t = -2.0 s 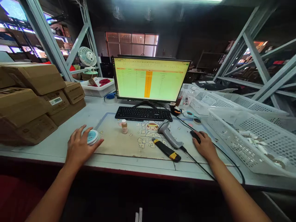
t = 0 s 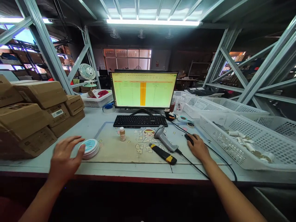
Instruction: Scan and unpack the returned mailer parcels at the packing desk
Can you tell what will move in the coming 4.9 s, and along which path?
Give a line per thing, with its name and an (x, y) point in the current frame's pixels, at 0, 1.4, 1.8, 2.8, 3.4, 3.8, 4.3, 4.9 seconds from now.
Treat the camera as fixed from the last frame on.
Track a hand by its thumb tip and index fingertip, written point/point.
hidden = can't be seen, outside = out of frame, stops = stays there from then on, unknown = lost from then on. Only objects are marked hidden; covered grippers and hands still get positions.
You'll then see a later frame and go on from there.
round white powder jar with blue label: (89, 146) (123, 149) (122, 154) (134, 162) (132, 157) (141, 151) (142, 154) (145, 158)
flat white Sbeauty compact: (90, 152) (120, 159) (113, 155) (105, 160) stops
black wired mouse: (190, 139) (185, 144) stops
left hand: (86, 146)/(87, 139) (122, 156)/(119, 148) (112, 149)/(116, 147) (138, 184)/(138, 152) unknown
right hand: (188, 140)/(187, 134) (156, 153)/(155, 147) (146, 155)/(146, 144) (136, 156)/(131, 151) (133, 165)/(124, 158) (142, 148)/(139, 139) (136, 168)/(139, 152) (141, 168)/(143, 146)

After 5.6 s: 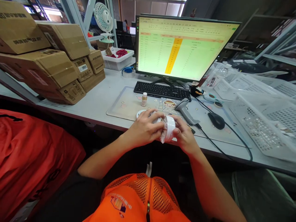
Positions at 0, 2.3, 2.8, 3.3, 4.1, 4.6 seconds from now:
round white powder jar with blue label: (168, 128) (170, 159) (146, 156) (127, 112) (157, 145) (166, 134)
flat white Sbeauty compact: (141, 114) (141, 114) (141, 114) (145, 117) (122, 111) (122, 111)
left hand: (161, 128)/(164, 128) (175, 188)/(185, 179) (153, 167)/(162, 150) (132, 112)/(133, 106) (157, 160)/(165, 137) (149, 113)/(153, 115)

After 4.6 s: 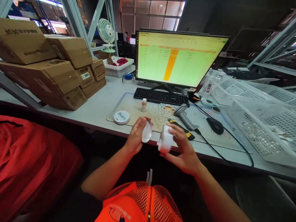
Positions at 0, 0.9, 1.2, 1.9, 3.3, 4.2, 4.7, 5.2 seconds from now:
round white powder jar with blue label: (165, 139) (172, 146) (175, 146) (158, 144) (121, 117) stops
left hand: (147, 118)/(152, 120) (168, 149)/(167, 143) (160, 136)/(163, 132) (161, 152)/(166, 128) (123, 118)/(118, 110) stops
right hand: (164, 151)/(165, 130) (184, 153)/(163, 132) (191, 152)/(167, 128) (158, 153)/(156, 131) (210, 124)/(210, 118) stops

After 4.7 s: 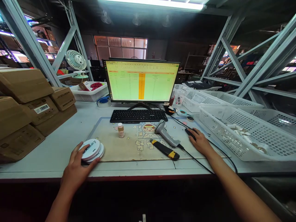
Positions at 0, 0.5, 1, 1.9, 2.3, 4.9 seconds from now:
round white powder jar with blue label: (92, 153) (93, 153) (93, 152) (91, 152) (140, 181) hidden
flat white Sbeauty compact: (90, 149) (90, 149) (89, 148) (85, 150) (140, 183) hidden
black wired mouse: (191, 134) (191, 134) (192, 135) (190, 135) (196, 139) (189, 130)
left hand: (96, 154)/(89, 144) (96, 154)/(89, 144) (98, 154)/(82, 142) (94, 154)/(85, 144) (136, 191)/(133, 166) unknown
right hand: (189, 135)/(186, 129) (189, 135)/(186, 129) (189, 135)/(188, 129) (188, 135)/(188, 127) (154, 176)/(148, 150) (185, 131)/(184, 126)

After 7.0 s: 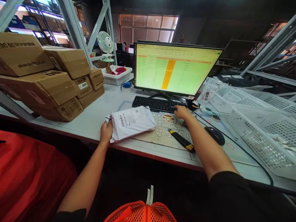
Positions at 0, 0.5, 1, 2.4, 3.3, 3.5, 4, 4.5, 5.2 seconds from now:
black and yellow utility knife: (182, 141) (182, 141) (188, 127) (178, 131) (154, 120) (161, 124) (180, 135) stops
white plastic mailer bag: (132, 123) (132, 123) (147, 130) (147, 131) (144, 132) (144, 132) (143, 130) (139, 139) hidden
pale blue and pink Sbeauty box: hidden hidden hidden hidden hidden hidden hidden (135, 135) (146, 184)
left hand: (111, 118)/(113, 121) (110, 116)/(115, 120) (122, 135)/(130, 125) (142, 126)/(143, 127) (142, 127)/(144, 128) (145, 127)/(142, 130) (145, 131)/(140, 135) (117, 152)/(127, 152) (128, 175)/(130, 158)
right hand: (176, 112)/(174, 108) (171, 112)/(171, 108) (188, 129)/(183, 124) (172, 123)/(171, 117) (150, 121)/(148, 120) (146, 126)/(145, 118) (135, 117)/(136, 117) (134, 119)/(136, 123) unknown

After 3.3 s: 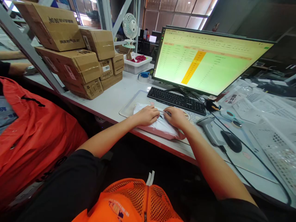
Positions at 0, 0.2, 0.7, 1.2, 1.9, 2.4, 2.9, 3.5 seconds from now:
gray barcode scanner: (211, 131) (211, 131) (211, 131) (211, 131) (211, 131) (211, 131) (213, 123) (191, 106)
black and yellow utility knife: (168, 113) (175, 118) (194, 132) stops
white plastic mailer bag: (157, 122) (157, 122) (157, 120) (151, 127) hidden hidden hidden hidden
pale blue and pink Sbeauty box: hidden hidden hidden (149, 123) (153, 166) (160, 111) (167, 130) (166, 129)
left hand: (157, 117)/(158, 118) (160, 117)/(156, 120) (160, 120)/(153, 124) (131, 133)/(138, 136) (140, 154)/(141, 141) (155, 125)/(149, 110) (159, 154)/(164, 133) (156, 148)/(157, 132)
right hand: (164, 113)/(162, 112) (160, 117)/(160, 110) (150, 107)/(150, 107) (149, 108)/(150, 112) unknown

